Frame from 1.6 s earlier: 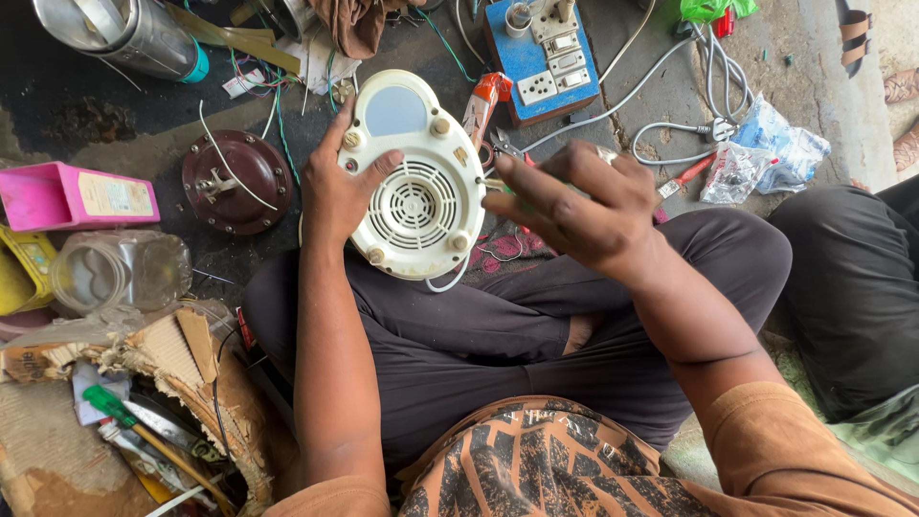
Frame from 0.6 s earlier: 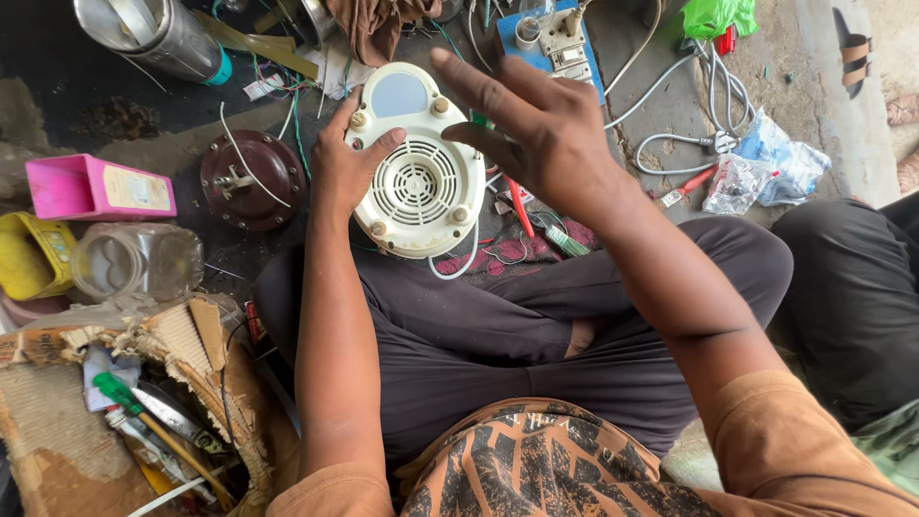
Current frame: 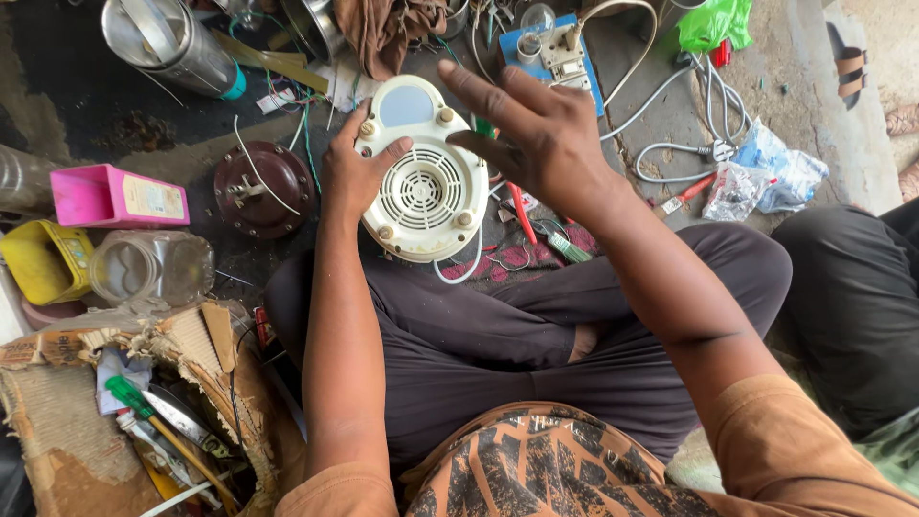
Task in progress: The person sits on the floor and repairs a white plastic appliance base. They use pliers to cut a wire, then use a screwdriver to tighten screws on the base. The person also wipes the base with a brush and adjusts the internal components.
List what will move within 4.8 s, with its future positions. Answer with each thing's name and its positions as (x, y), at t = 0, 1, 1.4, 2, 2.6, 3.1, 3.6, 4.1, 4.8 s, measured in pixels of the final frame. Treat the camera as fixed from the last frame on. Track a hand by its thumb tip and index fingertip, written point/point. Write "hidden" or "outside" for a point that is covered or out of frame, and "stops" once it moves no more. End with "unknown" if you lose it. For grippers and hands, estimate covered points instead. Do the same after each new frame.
white plastic appliance base: (421, 171) (420, 170) (420, 171) (422, 172) (421, 173) (418, 172) (409, 157) (417, 151) (414, 150)
green-handled screwdriver: (485, 132) (482, 135) (485, 123) (490, 122) (493, 118) (482, 123) (542, 96) (496, 178) (482, 156)
left hand: (415, 142)/(370, 101) (414, 141)/(370, 99) (411, 143)/(373, 102) (410, 143)/(381, 117) (412, 142)/(382, 109) (407, 143)/(385, 110) (362, 132)/(328, 116) (375, 161)/(328, 156) (439, 212)/(381, 205)
right hand: (461, 139)/(448, 64) (466, 131)/(460, 64) (464, 135)/(454, 62) (479, 131)/(463, 56) (492, 129)/(484, 58) (480, 133)/(471, 84) (523, 97)/(546, 39) (475, 186)/(475, 130) (461, 161)/(468, 100)

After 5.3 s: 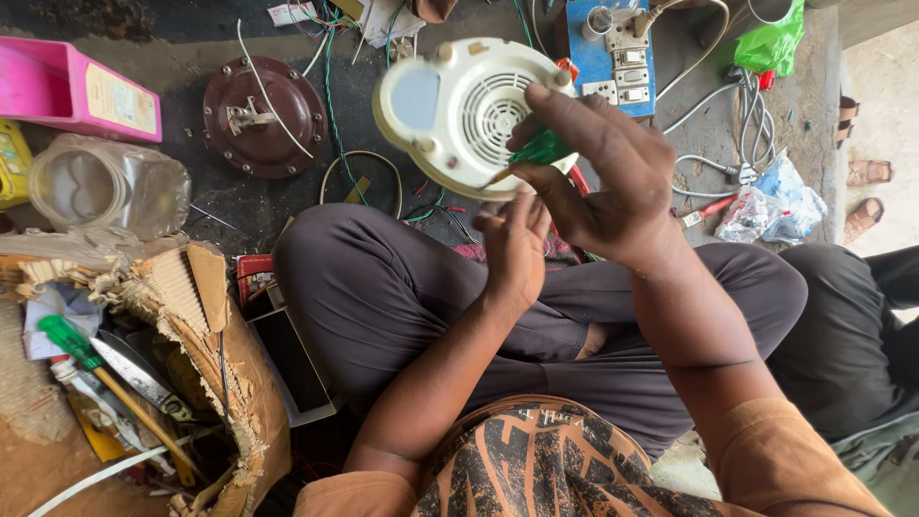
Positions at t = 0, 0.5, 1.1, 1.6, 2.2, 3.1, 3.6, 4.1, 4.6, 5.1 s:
green-handled screwdriver: (531, 155) (526, 188) (537, 191) (561, 178) (551, 167) (565, 190) (557, 179) (563, 185) (550, 192) (566, 185)
left hand: (521, 194)/(506, 186) (528, 210)/(467, 184) (532, 206)/(465, 178) (535, 202)/(467, 177) (532, 209)/(468, 182) (530, 204)/(469, 178) (534, 201)/(475, 179) (531, 202)/(468, 177) stops
right hand: (510, 162)/(539, 85) (524, 195)/(511, 142) (540, 201)/(531, 139) (564, 178)/(560, 112) (541, 181)/(543, 109) (543, 200)/(539, 139) (544, 181)/(560, 109) (535, 182)/(558, 112) (540, 196)/(545, 148) (543, 193)/(562, 127)

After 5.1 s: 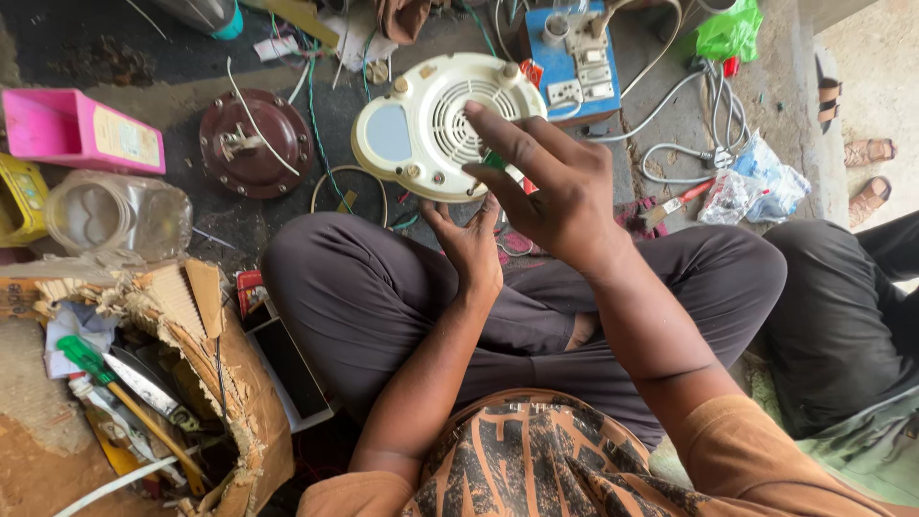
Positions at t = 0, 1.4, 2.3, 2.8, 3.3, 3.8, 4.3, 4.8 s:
white plastic appliance base: (451, 126) (469, 122) (478, 158) (470, 148) (465, 143) (468, 130) stops
green-handled screwdriver: (492, 164) (625, 97) (589, 156) (710, 75) (626, 52) (588, 25) (616, 30) (604, 36)
left hand: (492, 198)/(434, 181) (520, 61)/(493, 12) (558, 178)/(525, 110) (555, 150)/(519, 90) (547, 141)/(517, 82) (550, 132)/(514, 73) stops
right hand: (478, 175)/(475, 110) (620, 116)/(602, 82) (568, 165)/(555, 144) (703, 49)/(661, 72) (600, 67)/(588, 44) (566, 43)/outside (584, 53)/outside (569, 40)/outside

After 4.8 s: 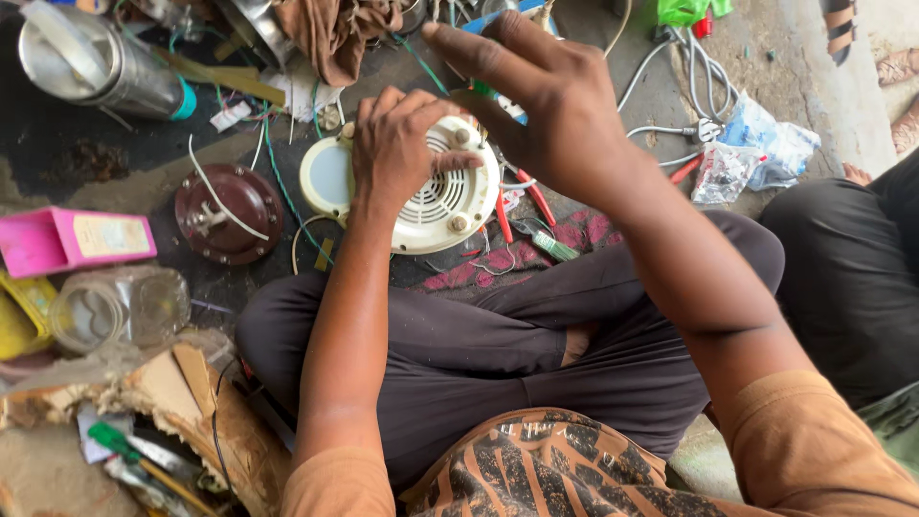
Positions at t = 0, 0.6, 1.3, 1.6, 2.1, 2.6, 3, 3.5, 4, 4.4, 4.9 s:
green-handled screwdriver: (484, 92) (491, 100) (488, 105) (493, 111) (486, 110) (493, 100) (481, 114) (491, 107) (481, 109) (489, 114) (467, 114)
right hand: (454, 99)/(434, 29) (459, 104)/(449, 21) (474, 112)/(455, 35) (465, 120)/(462, 44) (471, 115)/(449, 47) (481, 106)/(451, 33) (463, 103)/(454, 28) (471, 103)/(457, 32) (460, 122)/(450, 55) (464, 45)/(471, 91) (427, 44)/(449, 99)

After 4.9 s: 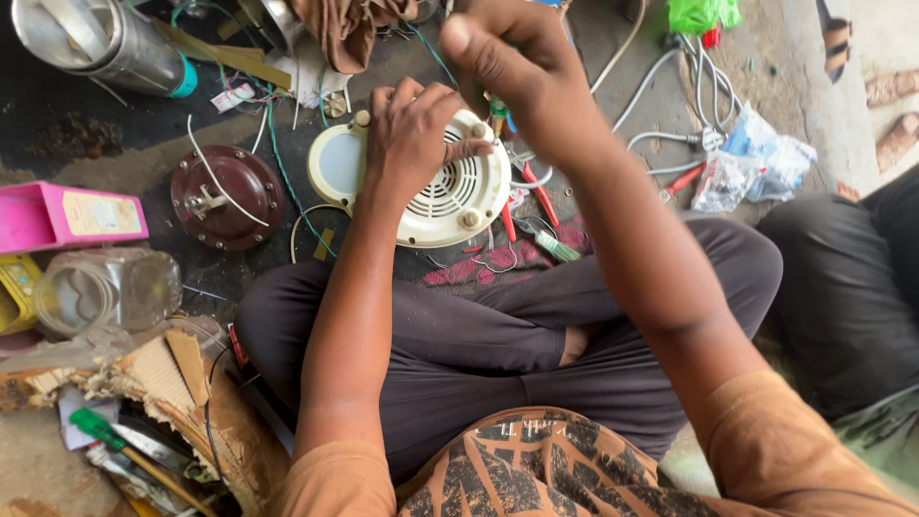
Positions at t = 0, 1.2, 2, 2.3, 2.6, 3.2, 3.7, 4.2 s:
green-handled screwdriver: (498, 103) (503, 89) (496, 81) (495, 82) (513, 103) (525, 89) (490, 81) (503, 118)
left hand: (498, 155)/(461, 103) (519, 124)/(493, 114) (523, 127)/(501, 121) (522, 125)/(501, 123) (528, 144)/(503, 130) (527, 137)/(499, 127) (424, 116)/(395, 95) (424, 118)/(397, 95)
right hand: (466, 29)/(480, 88) (500, 4)/(489, 71) (528, 197)/(519, 183) (531, 187)/(521, 180) (526, 194)/(523, 186) (488, 107)/(515, 31) (503, 85)/(500, 34) (512, 138)/(535, 82)

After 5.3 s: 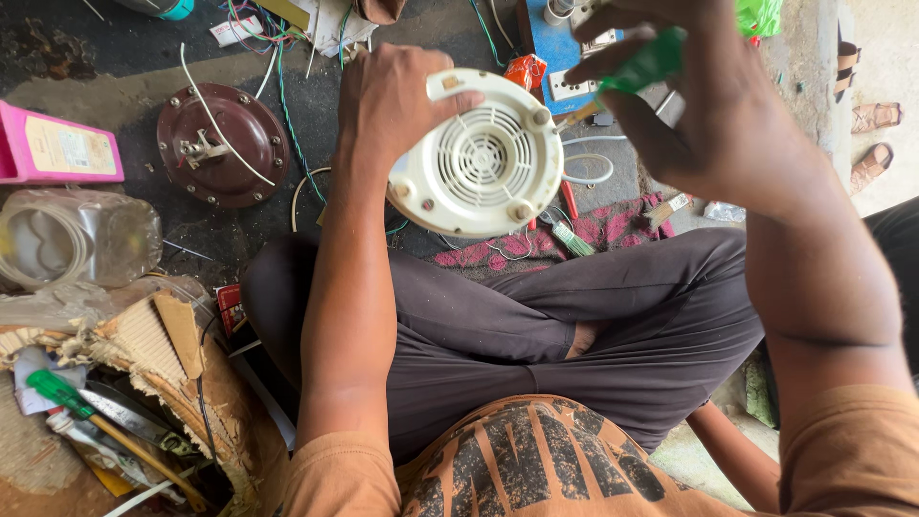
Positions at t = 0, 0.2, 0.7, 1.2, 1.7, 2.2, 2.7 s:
white plastic appliance base: (461, 151) (475, 170) (468, 167) (467, 162) (464, 163) (450, 173) (436, 179)
green-handled screwdriver: (625, 79) (667, 97) (601, 187) (610, 188) (656, 184) (605, 234) (603, 255)
left hand: (485, 102)/(452, 75) (495, 126)/(457, 98) (483, 120)/(449, 93) (487, 114)/(455, 79) (480, 114)/(442, 92) (428, 123)/(399, 101) (426, 124)/(406, 103)
right hand: (606, 92)/(622, 27) (661, 98)/(731, 5) (569, 191)/(575, 170) (586, 199)/(585, 188) (619, 177)/(626, 168) (558, 249)/(566, 225) (545, 234)/(557, 215)

